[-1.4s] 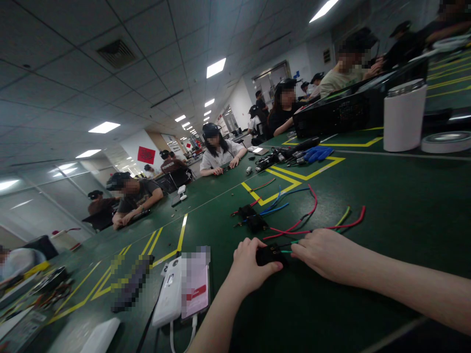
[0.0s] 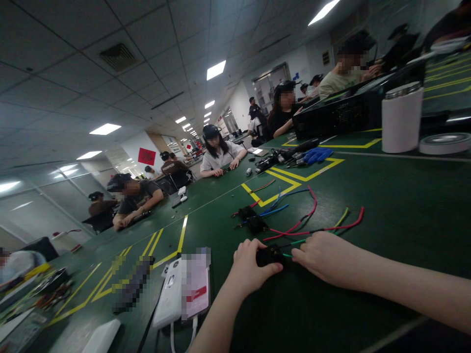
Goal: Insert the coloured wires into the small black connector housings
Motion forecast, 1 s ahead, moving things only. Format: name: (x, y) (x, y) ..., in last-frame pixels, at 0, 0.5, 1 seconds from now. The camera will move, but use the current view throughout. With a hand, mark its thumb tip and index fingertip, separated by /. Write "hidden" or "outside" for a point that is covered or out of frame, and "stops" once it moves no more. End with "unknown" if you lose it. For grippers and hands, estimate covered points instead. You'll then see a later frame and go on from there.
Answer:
right hand: (301, 259)/(302, 263) (287, 227)/(283, 228) (287, 240)/(287, 241)

